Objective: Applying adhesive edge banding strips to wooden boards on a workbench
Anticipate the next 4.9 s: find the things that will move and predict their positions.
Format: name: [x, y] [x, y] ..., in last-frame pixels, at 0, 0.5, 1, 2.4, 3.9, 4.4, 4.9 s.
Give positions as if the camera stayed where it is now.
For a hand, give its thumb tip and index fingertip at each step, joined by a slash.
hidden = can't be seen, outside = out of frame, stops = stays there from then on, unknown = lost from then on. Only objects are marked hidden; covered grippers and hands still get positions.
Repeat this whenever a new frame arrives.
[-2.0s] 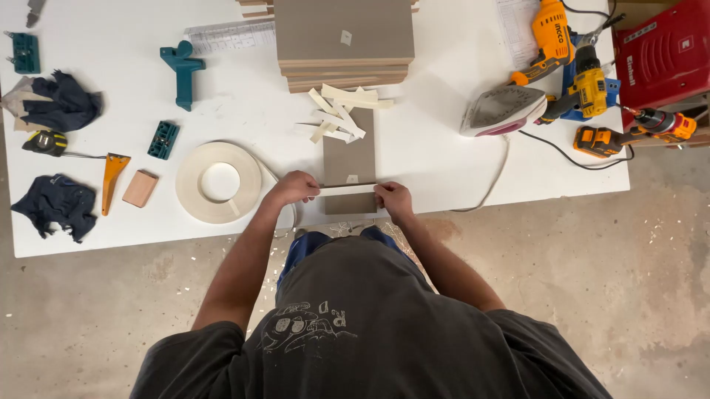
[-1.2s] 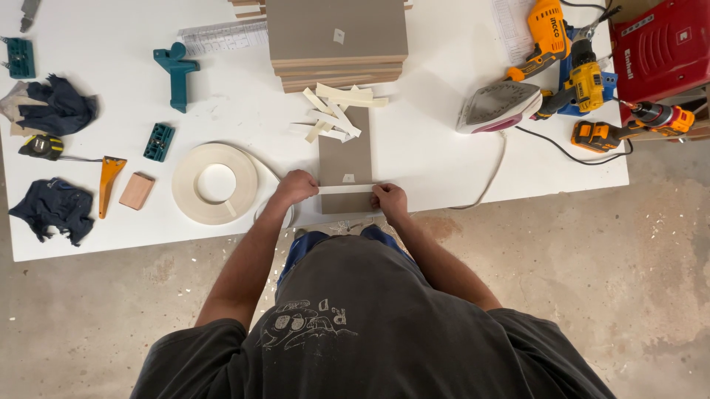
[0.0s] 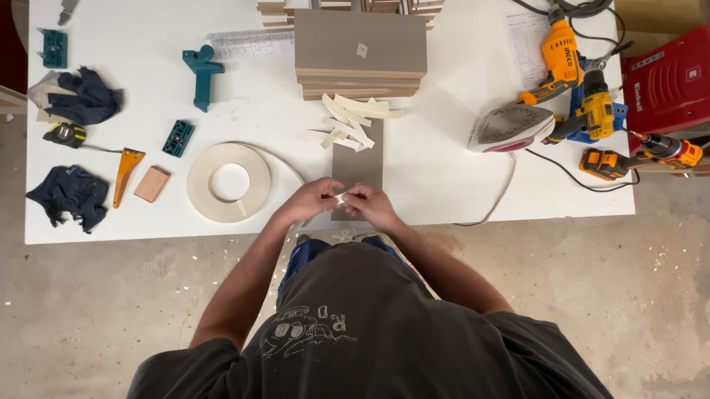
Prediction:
left hand: [336, 201]/[343, 189] [325, 194]/[323, 192] [321, 194]/[321, 199] [186, 142]/[178, 145] [340, 195]/[337, 192] [330, 193]/[327, 190] [327, 193]/[324, 193]
right hand: [344, 197]/[344, 196] [381, 197]/[382, 199] [382, 194]/[382, 197] [363, 179]/[364, 175] [380, 193]/[382, 188] stops

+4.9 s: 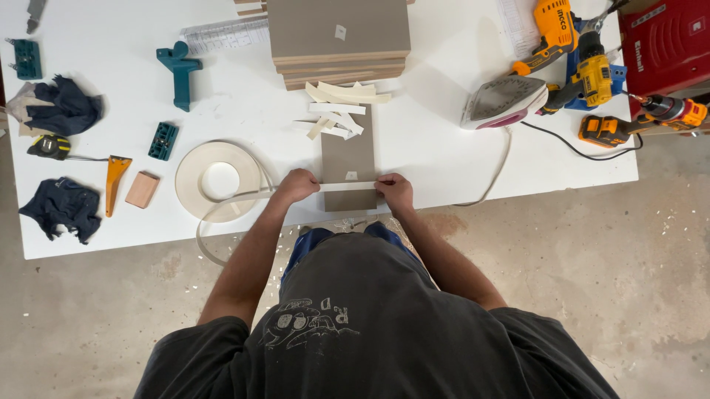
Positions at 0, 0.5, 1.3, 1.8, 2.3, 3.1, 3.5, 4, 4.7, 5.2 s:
short edge banding strip: hidden [336, 181] [349, 104] [349, 104] [349, 104] [349, 104] hidden hidden hidden hidden
left hand: [321, 186]/[318, 186] [318, 176]/[315, 179] [332, 195]/[336, 188] [335, 192]/[339, 187] [320, 192]/[319, 188] [320, 191]/[318, 193] [312, 170]/[311, 170] [329, 187]/[335, 181] [320, 183]/[321, 182] [317, 184]/[317, 185]
right hand: [375, 184]/[379, 180] [349, 185]/[346, 174] [346, 191]/[347, 192] [355, 189]/[356, 187] [376, 188]/[378, 190] [377, 186]/[378, 189] [332, 201]/[331, 196] [332, 186]/[336, 185] [376, 180]/[377, 181] [377, 179]/[377, 182]

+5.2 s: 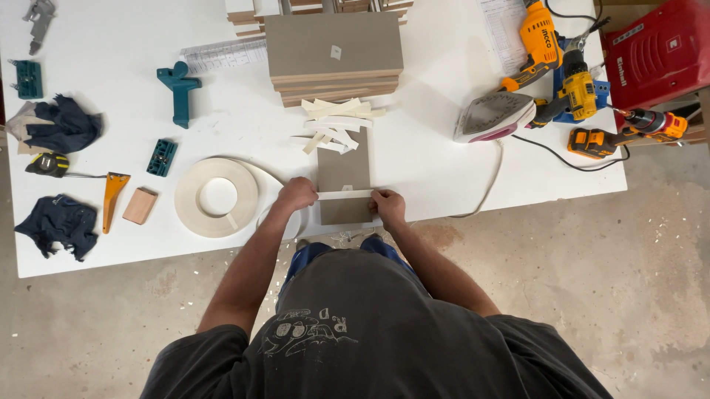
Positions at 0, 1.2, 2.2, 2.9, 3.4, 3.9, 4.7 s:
short edge banding strip: hidden hidden hidden hidden hidden [328, 207] [334, 128]
left hand: [315, 198]/[315, 199] [293, 183]/[298, 177] [312, 196]/[311, 197] [316, 195]/[310, 195] [318, 194]/[306, 193] [311, 185]/[309, 192] [337, 204]/[332, 199]
right hand: [373, 193]/[374, 195] [369, 130]/[369, 134] [371, 190]/[372, 191] [373, 192]/[373, 192] [373, 190]/[374, 191] [339, 207]/[338, 204] [335, 198]/[336, 196]

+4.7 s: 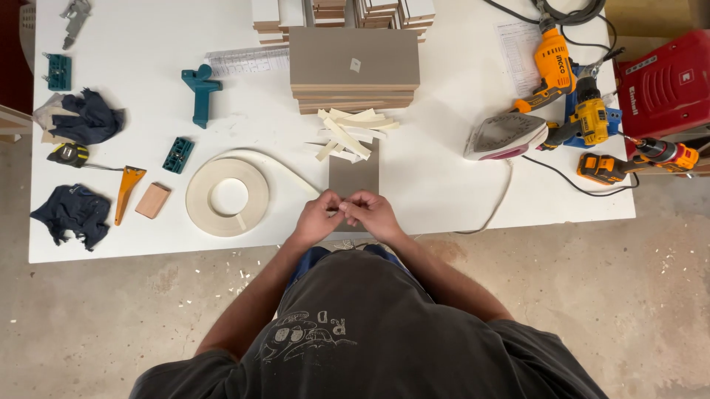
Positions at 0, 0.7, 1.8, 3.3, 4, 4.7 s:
left hand: [345, 212]/[340, 206] [346, 197]/[343, 196] [326, 200]/[324, 199] [323, 201]/[322, 199] [307, 184]/[309, 182] [328, 199]/[326, 199]
right hand: [343, 206]/[345, 204] [366, 205]/[366, 199] [379, 199]/[382, 195] [378, 199]/[382, 195] [359, 181]/[357, 174] [374, 202]/[375, 200]

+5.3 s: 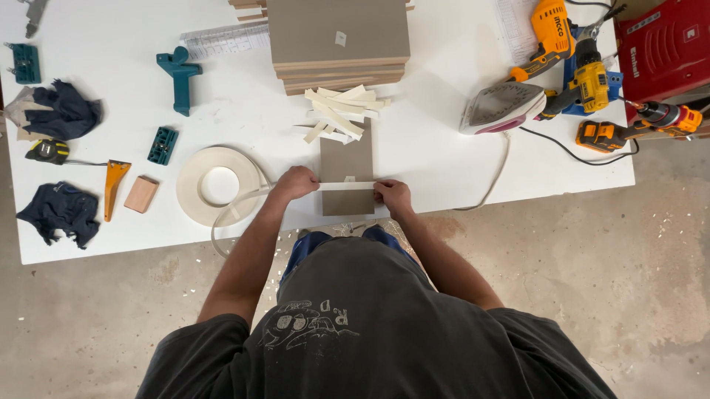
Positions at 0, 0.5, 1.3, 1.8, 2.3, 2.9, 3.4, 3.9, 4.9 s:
left hand: [319, 186]/[317, 185] [321, 187]/[316, 183] [298, 182]/[302, 180] [338, 197]/[339, 188] [315, 188]/[314, 188] [315, 190]/[314, 191] [311, 182]/[305, 185] [202, 146]/[203, 135] [318, 194]/[319, 189]
right hand: [375, 186]/[376, 185] [375, 186]/[376, 185] [385, 129]/[385, 131] [340, 195]/[342, 192] [375, 188]/[376, 189] [375, 187]/[376, 188] [346, 197]/[347, 199] [363, 171]/[365, 169] [331, 148]/[343, 98]

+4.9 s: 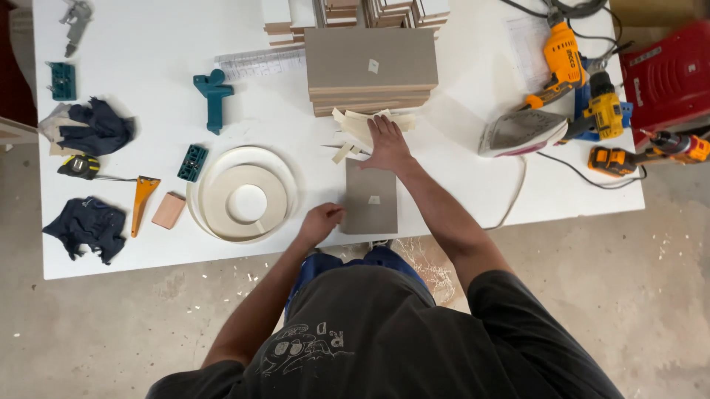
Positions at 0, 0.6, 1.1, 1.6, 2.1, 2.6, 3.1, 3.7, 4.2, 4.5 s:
bunch of cut edge banding strips: [366, 130] [358, 129] [361, 166] [351, 188] [363, 181] [378, 179] [387, 174] [378, 172] stops
short edge banding strip: hidden hidden hidden [309, 169] [304, 147] [278, 112] stops
left hand: [343, 213]/[343, 209] [346, 191]/[342, 191] [363, 155]/[354, 152] [352, 174]/[349, 177] [346, 176]/[312, 165] [371, 166]/[372, 160] [381, 162]/[387, 162] [372, 163]/[369, 161] [358, 153]/[364, 154] [357, 154]/[368, 166]
right hand: [357, 169]/[370, 121] [354, 142]/[354, 127] [353, 175]/[353, 161] [362, 180]/[366, 180] [391, 170]/[391, 168] [383, 172]/[381, 171] [393, 161]/[390, 159] [387, 166]/[383, 165] [378, 182]/[376, 186] [374, 187]/[373, 189]

